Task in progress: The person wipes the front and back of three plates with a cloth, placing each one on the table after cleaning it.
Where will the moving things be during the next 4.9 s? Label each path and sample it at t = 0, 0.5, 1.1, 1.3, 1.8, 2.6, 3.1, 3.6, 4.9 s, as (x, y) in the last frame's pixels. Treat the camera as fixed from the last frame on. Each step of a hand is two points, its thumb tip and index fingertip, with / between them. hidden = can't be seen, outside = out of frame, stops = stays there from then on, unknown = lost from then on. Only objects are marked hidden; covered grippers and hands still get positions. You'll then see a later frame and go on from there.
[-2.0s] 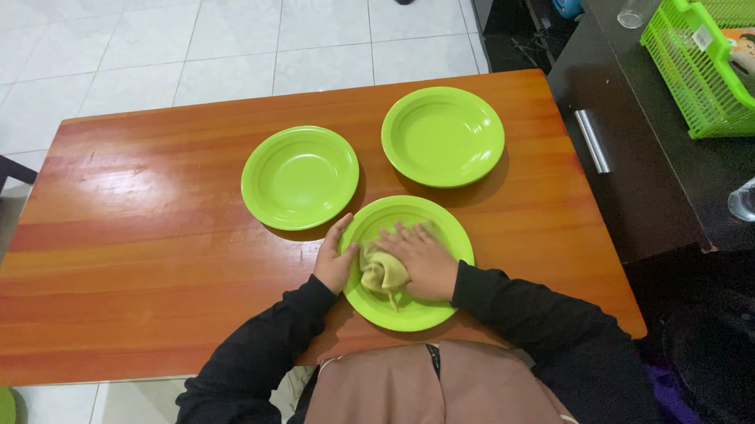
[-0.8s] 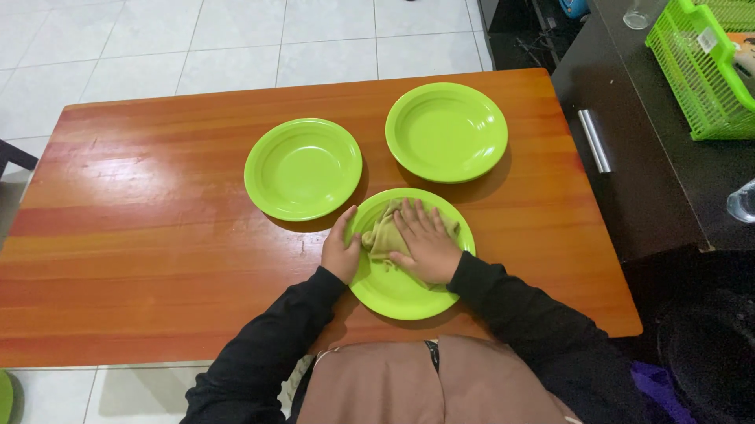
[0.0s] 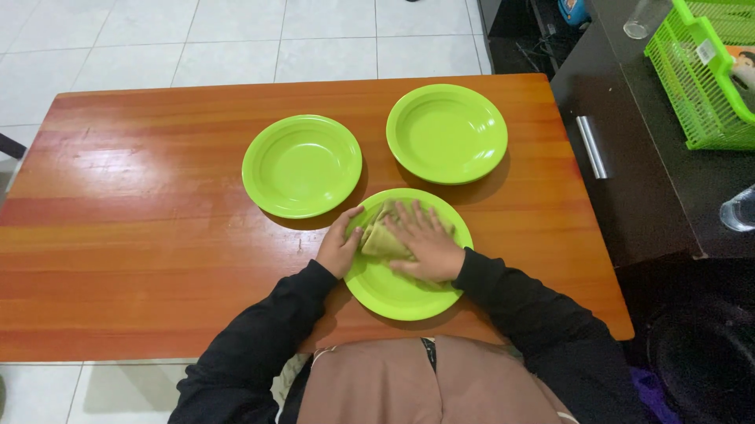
yellow-green cloth: (387, 239) (388, 243) (386, 272) (384, 260) (385, 267) (386, 238) (386, 238) (387, 238) (405, 230)
left hand: (360, 229)/(362, 208) (365, 230)/(360, 207) (363, 228)/(361, 208) (364, 228)/(362, 207) (364, 229)/(361, 207) (348, 214)/(333, 195) (334, 203)/(335, 185) (362, 232)/(366, 203) (351, 230)/(358, 204)
right hand: (391, 257)/(390, 208) (388, 274)/(374, 233) (402, 299)/(367, 263) (397, 285)/(371, 247) (395, 283)/(372, 236) (396, 264)/(388, 217) (395, 265)/(388, 217) (396, 264)/(388, 216) (410, 251)/(410, 205)

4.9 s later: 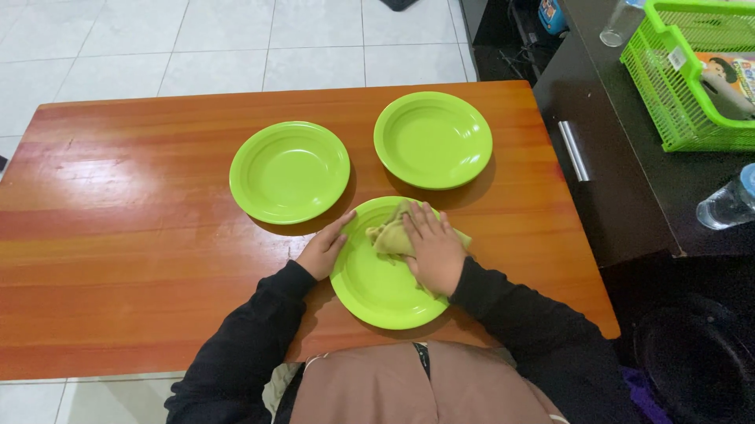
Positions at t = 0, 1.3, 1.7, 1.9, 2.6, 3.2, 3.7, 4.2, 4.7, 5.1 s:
yellow-green cloth: (399, 237) (375, 269) stops
right hand: (404, 258)/(403, 213) (389, 281)/(366, 242) (382, 285)/(372, 235) stops

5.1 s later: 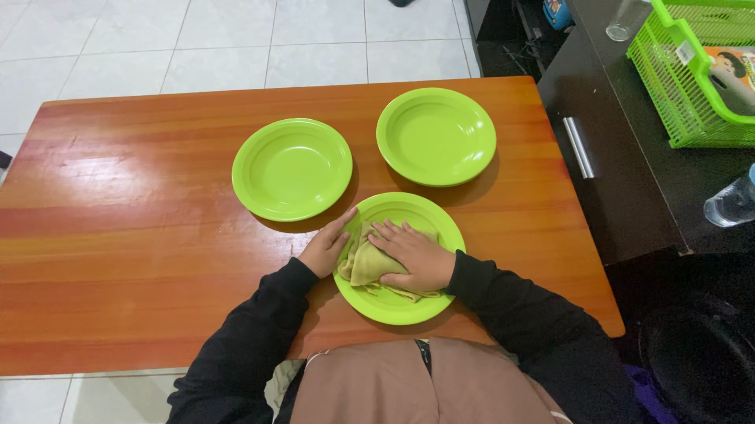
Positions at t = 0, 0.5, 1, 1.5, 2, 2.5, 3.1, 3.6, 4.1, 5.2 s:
yellow-green cloth: (375, 261) (374, 266) (373, 265) (373, 265) (380, 234) (374, 269) (377, 240) (377, 240) (377, 240) (374, 266)
right hand: (383, 283)/(370, 235) (383, 294)/(359, 249) (382, 292)/(359, 249) (381, 293)/(358, 249) (389, 256)/(389, 211) (387, 291)/(358, 254) (385, 264)/(383, 218) (386, 265)/(383, 218) (385, 265)/(382, 218) (383, 288)/(359, 247)

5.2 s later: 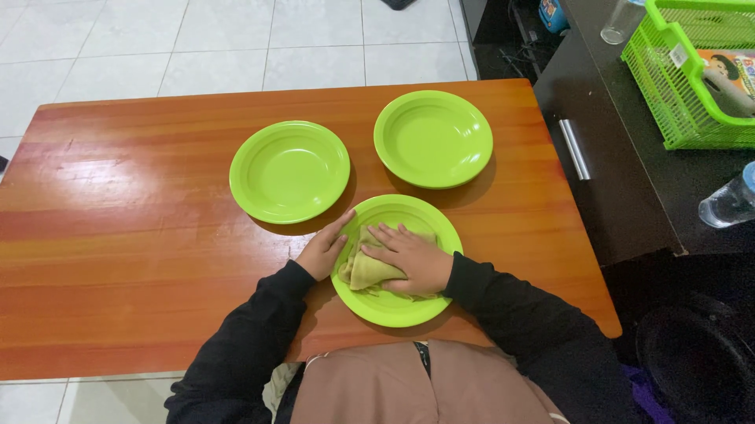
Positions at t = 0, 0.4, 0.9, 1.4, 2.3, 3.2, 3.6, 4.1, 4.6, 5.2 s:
yellow-green cloth: (375, 267) (375, 267) (375, 267) (375, 267) (375, 266) (375, 261) (378, 245) (376, 245) (375, 275) (375, 272)
right hand: (384, 290)/(360, 248) (384, 290)/(360, 248) (386, 290)/(360, 249) (384, 290)/(360, 249) (384, 289)/(360, 249) (386, 283)/(366, 237) (385, 266)/(383, 217) (393, 271)/(374, 226) (392, 294)/(358, 256) (391, 289)/(361, 249)

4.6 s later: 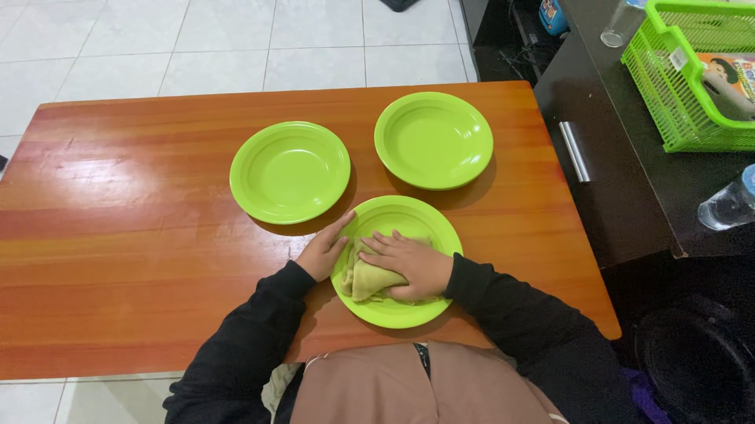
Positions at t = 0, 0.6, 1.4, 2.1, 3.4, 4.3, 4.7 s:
yellow-green cloth: (375, 276) (375, 272) (402, 237) (376, 278) (381, 249) (381, 266) (381, 267)
left hand: (347, 239)/(353, 211) (350, 241)/(354, 212) (353, 243)/(357, 212) (356, 245)/(363, 216) (354, 248)/(366, 222) stops
right hand: (392, 294)/(358, 256) (391, 289)/(361, 250) (410, 262)/(412, 213) (394, 302)/(373, 257) (392, 275)/(382, 226) (394, 293)/(370, 256) (394, 293)/(370, 256)

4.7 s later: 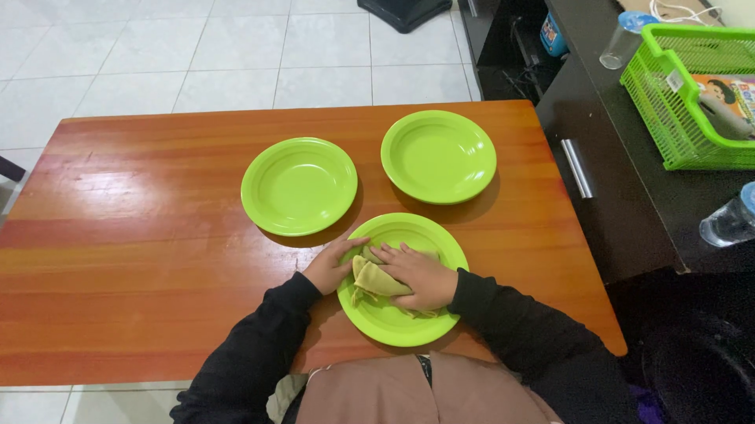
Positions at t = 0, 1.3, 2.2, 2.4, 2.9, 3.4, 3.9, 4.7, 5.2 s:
yellow-green cloth: (381, 279) (409, 255) (384, 253) (380, 265) (382, 256) (377, 302) (379, 297) (380, 262) (381, 293)
left hand: (355, 262)/(368, 238) (357, 260)/(367, 236) (352, 258)/(363, 233) (353, 256)/(354, 223) (352, 253)/(358, 226) stops
right hand: (394, 305)/(370, 268) (424, 282)/(417, 233) (398, 276)/(395, 226) (390, 287)/(380, 236) (399, 283)/(379, 237) (402, 310)/(359, 288) (402, 308)/(364, 272) (395, 284)/(383, 237) (405, 308)/(365, 273)

